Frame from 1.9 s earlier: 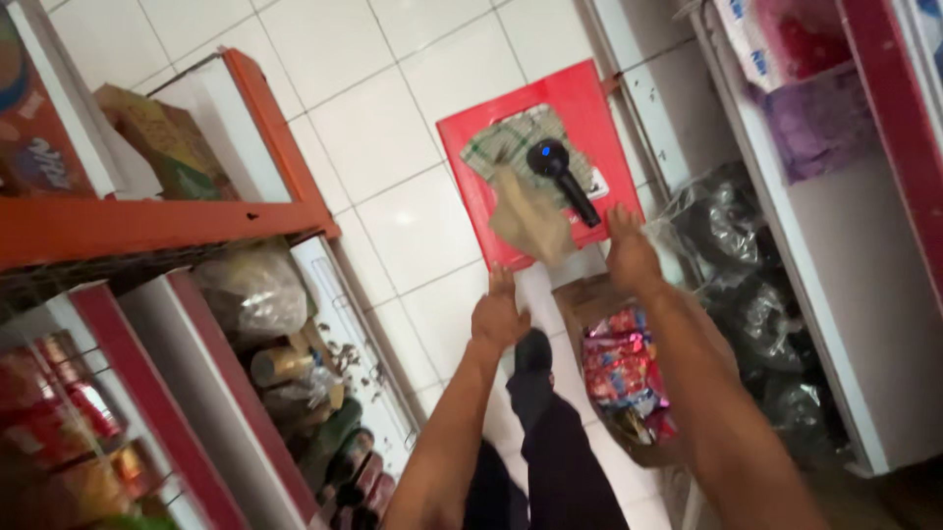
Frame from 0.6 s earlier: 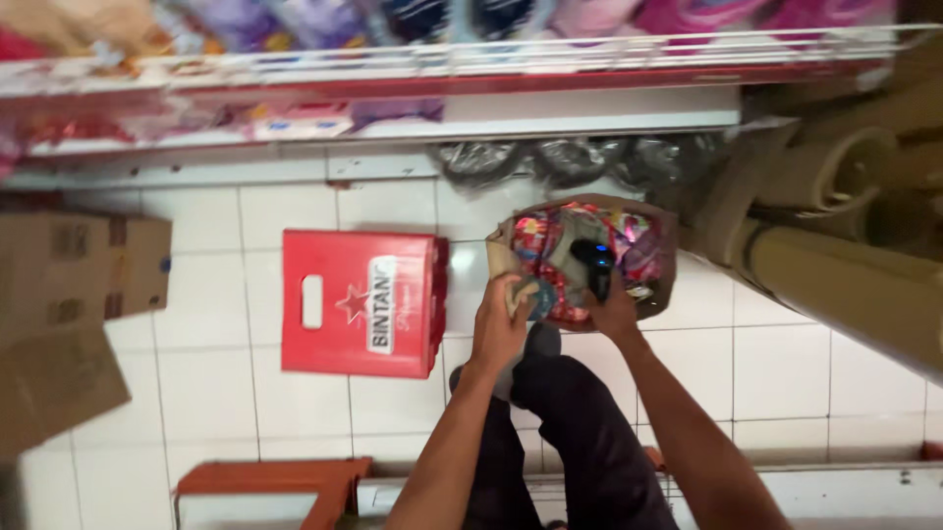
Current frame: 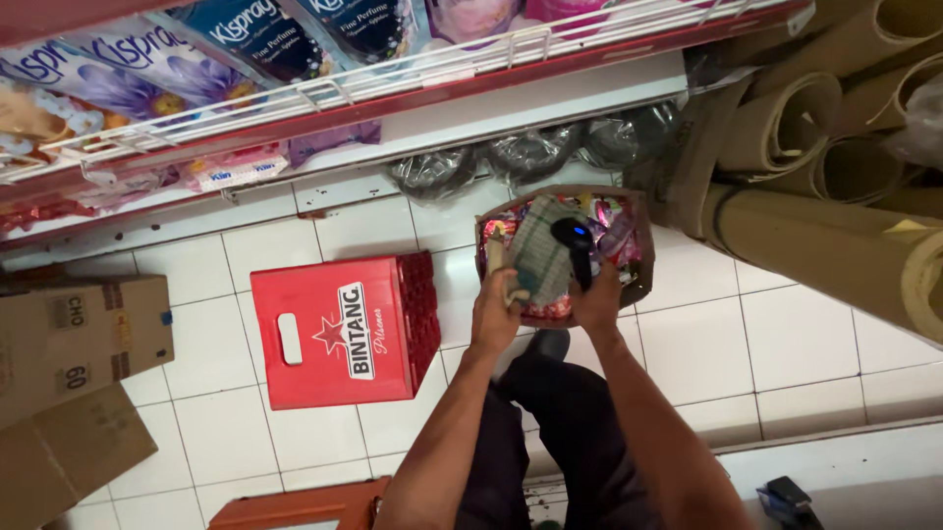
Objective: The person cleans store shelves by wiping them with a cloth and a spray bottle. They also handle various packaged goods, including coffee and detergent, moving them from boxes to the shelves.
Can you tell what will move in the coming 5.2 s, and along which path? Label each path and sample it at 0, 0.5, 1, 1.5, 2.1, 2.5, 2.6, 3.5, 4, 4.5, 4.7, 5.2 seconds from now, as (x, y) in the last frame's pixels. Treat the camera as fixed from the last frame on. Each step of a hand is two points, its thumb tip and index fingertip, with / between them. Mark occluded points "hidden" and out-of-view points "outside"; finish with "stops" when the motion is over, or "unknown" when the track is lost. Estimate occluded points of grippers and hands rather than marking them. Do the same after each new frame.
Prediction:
black barcode scanner: (576, 246) (598, 257) stops
green plaid cloth: (539, 250) (530, 255) (530, 255) (530, 255) (530, 255) (530, 255) (530, 255) (530, 255) (571, 273) (550, 280) (540, 301) (596, 283)
blue spray bottle draped with beige cloth: (502, 272) (524, 287) (517, 203) (452, 78) (436, 72) (445, 83) stops
cardboard box of sachets: (564, 255) (564, 255) (564, 255) (564, 255) (564, 255) (564, 255) (564, 255) (565, 257) (587, 270) stops
left hand: (514, 302)/(511, 270) (555, 337)/(525, 284) (553, 248)/(484, 161) (473, 111)/(415, 16) (450, 102)/(408, 26) (449, 200)/(450, 172) (472, 261)/(478, 252) (501, 256)/(509, 241) (507, 265)/(519, 253) (528, 268)/(547, 245) (539, 278)/(547, 270) (565, 225)/(559, 236)
right hand: (573, 277)/(592, 258) (533, 316)/(540, 283) (522, 220)/(543, 189) (456, 76)/(473, 63) (451, 72)/(462, 66) (498, 169)/(513, 145) (531, 223)/(537, 208) (496, 312)/(502, 317) (544, 300)/(575, 297) (517, 304)/(518, 303) (532, 291)/(553, 282) (582, 294)/(594, 299)

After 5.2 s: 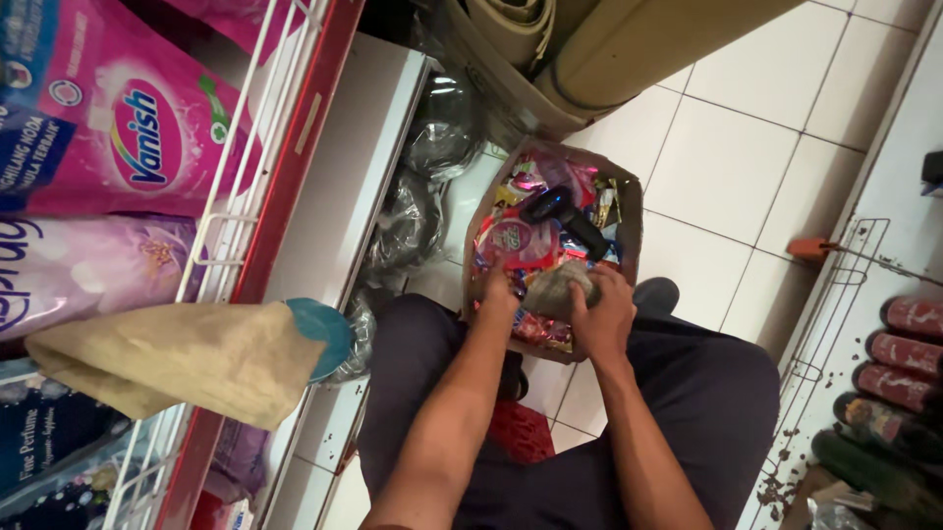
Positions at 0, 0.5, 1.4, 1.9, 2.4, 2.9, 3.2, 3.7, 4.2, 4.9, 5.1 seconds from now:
black barcode scanner: (566, 218) (566, 218) (566, 218) (566, 218) (566, 218) (551, 241) (581, 230) (600, 386) (604, 453) (563, 280) (550, 282)
green plaid cloth: (560, 290) (581, 271) (515, 312) (522, 272) (539, 296) (536, 301) (536, 301) (536, 301) (536, 301) (536, 301) hidden
pink detergent gel pouch: (514, 243) (504, 258) (477, 289) (488, 291) (496, 256) (483, 244) (476, 254) (484, 400) (490, 483) (494, 292) (508, 282)
left hand: (499, 240)/(508, 251) (492, 266)/(488, 254) (454, 268)/(475, 257) (478, 269)/(478, 248) (510, 282)/(479, 243) (499, 277)/(488, 252) (498, 290)/(483, 258) (499, 444)/(500, 370) (496, 514)/(508, 436) (510, 333)/(503, 282) (521, 330)/(511, 275)
right hand: (574, 287)/(588, 277) (613, 264)/(616, 258) (519, 300)/(527, 284) (495, 293)/(494, 268) (533, 257)/(545, 253) (546, 260)/(566, 235) (565, 259)/(580, 258) (588, 453)/(585, 420) (619, 522)/(609, 486) (559, 295)/(576, 286) (556, 303)/(570, 283)

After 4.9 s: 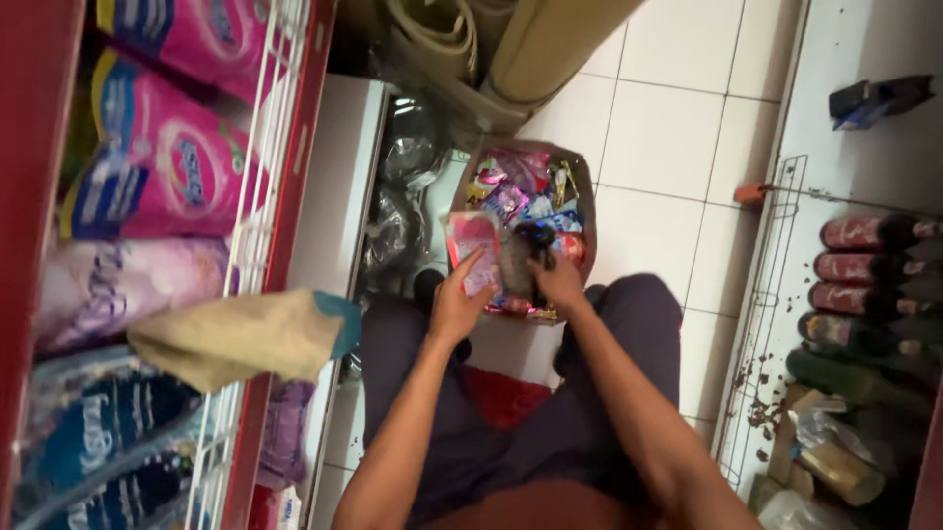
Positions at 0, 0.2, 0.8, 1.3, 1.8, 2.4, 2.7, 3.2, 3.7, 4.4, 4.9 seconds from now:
pink detergent gel pouch: (473, 253) (481, 244) (453, 340) outside outside outside outside outside outside outside outside
left hand: (494, 289)/(481, 249) (501, 282)/(485, 239) outside/(356, 515) outside outside outside outside unknown
right hand: (534, 260)/(548, 250) (529, 260)/(538, 243) (496, 384)/(475, 344) outside outside outside outside outside outside outside outside

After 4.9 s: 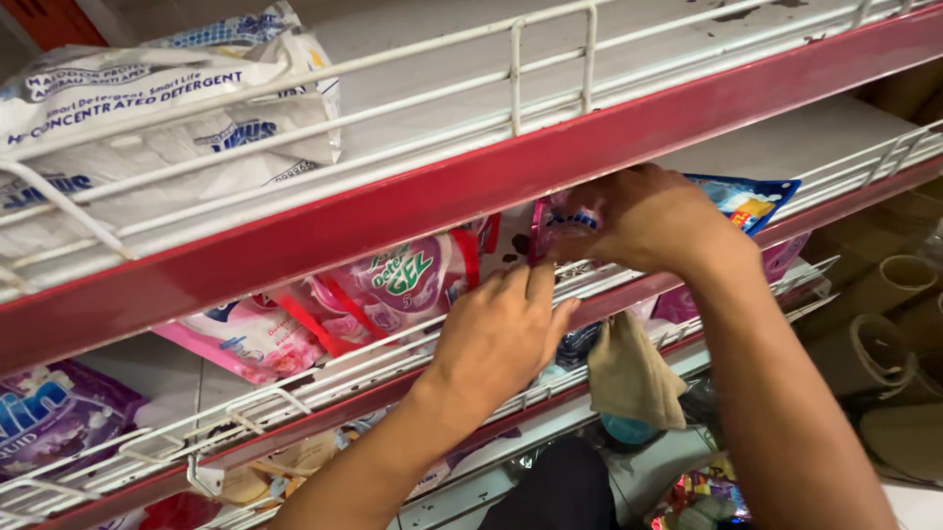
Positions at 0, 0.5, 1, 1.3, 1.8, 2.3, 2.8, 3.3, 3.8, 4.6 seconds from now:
pink Klin pouch: (567, 225) (588, 233) (589, 248) (588, 216) (570, 214) (551, 212) stops
blue Klin pouch: (741, 200) (741, 200) (741, 200) (741, 200) (741, 200) (741, 200) (747, 172) (699, 172) (696, 163) (669, 169)
left hand: (575, 307)/(544, 283) (606, 323)/(584, 216) (588, 319)/(593, 216) (550, 240)/(579, 201) (595, 271)/(540, 218) (647, 317)/(602, 234) (712, 247)/(685, 176) (712, 217)/(698, 148) (713, 248)/(683, 195) (708, 257)/(673, 189)
right hand: (557, 244)/(574, 209) (637, 229)/(633, 221) (629, 266)/(633, 239) (602, 222)/(622, 217) (591, 222)/(591, 216) (709, 229)/(738, 201) (794, 186)/(793, 171) (758, 180)/(742, 155) (736, 159)/(752, 152) (721, 194)/(693, 193)

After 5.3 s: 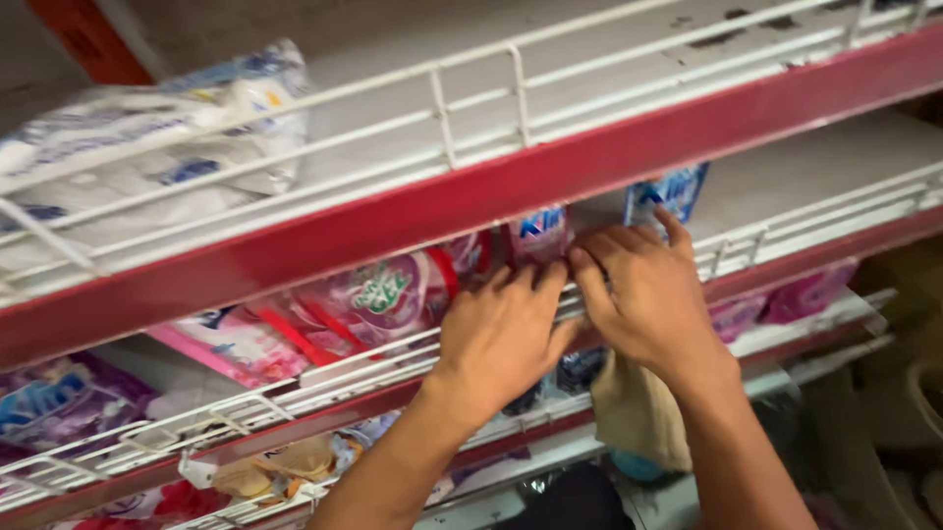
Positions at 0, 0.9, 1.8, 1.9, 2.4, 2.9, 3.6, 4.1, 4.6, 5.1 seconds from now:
left hand: (585, 321)/(564, 264) outside outside outside outside outside outside outside outside outside
right hand: (584, 263)/(579, 249) outside outside outside outside outside outside outside outside outside

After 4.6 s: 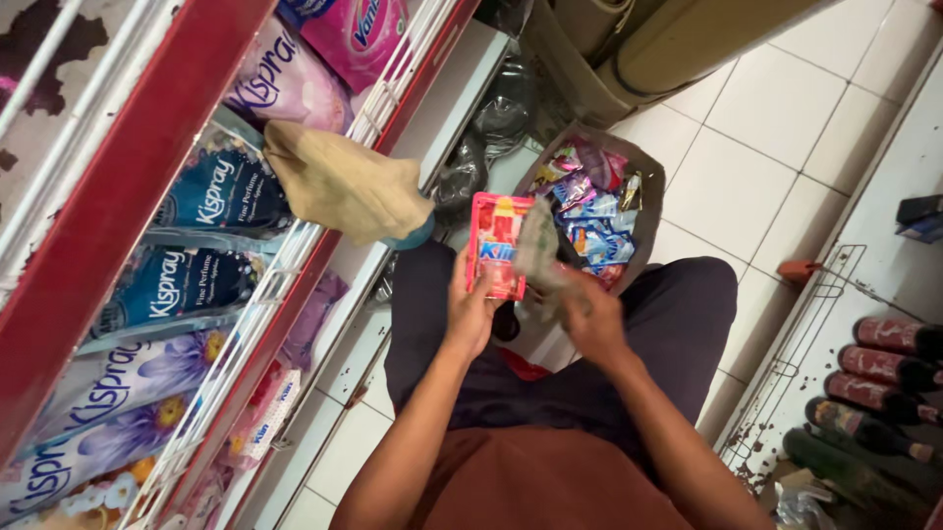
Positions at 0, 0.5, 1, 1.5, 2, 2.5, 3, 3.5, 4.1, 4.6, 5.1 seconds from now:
black barcode scanner: (570, 213) (570, 213) (570, 213) (553, 216) (656, 232) (592, 290) (593, 297) (589, 290) (556, 252) (538, 269) (500, 305)
green plaid cloth: (538, 255) (505, 267) (549, 247) hidden hidden hidden hidden hidden (543, 289) hidden hidden
red Klin pouch: (500, 246) (503, 249) (506, 253) (527, 260) (520, 230) (512, 215) (506, 216) (506, 219) (515, 252) (530, 225) (442, 180)
left hand: (492, 267)/(483, 241) (493, 265)/(510, 257) (496, 264)/(526, 253) (534, 275)/(503, 234) (545, 280)/(537, 244) (540, 265)/(530, 225) (538, 263)/(524, 224) (536, 262)/(524, 224) (522, 284)/(486, 234) (517, 287)/(510, 234) (389, 226)/(381, 210)
right hand: (565, 291)/(561, 262) (526, 311)/(514, 281) (542, 272)/(546, 258) (558, 245)/(570, 254) (611, 264)/(616, 229) (578, 330)/(574, 311) (582, 337)/(572, 320) (575, 322)/(569, 309) (558, 262)/(570, 247) (553, 243)/(534, 255) (476, 197)/(465, 182)

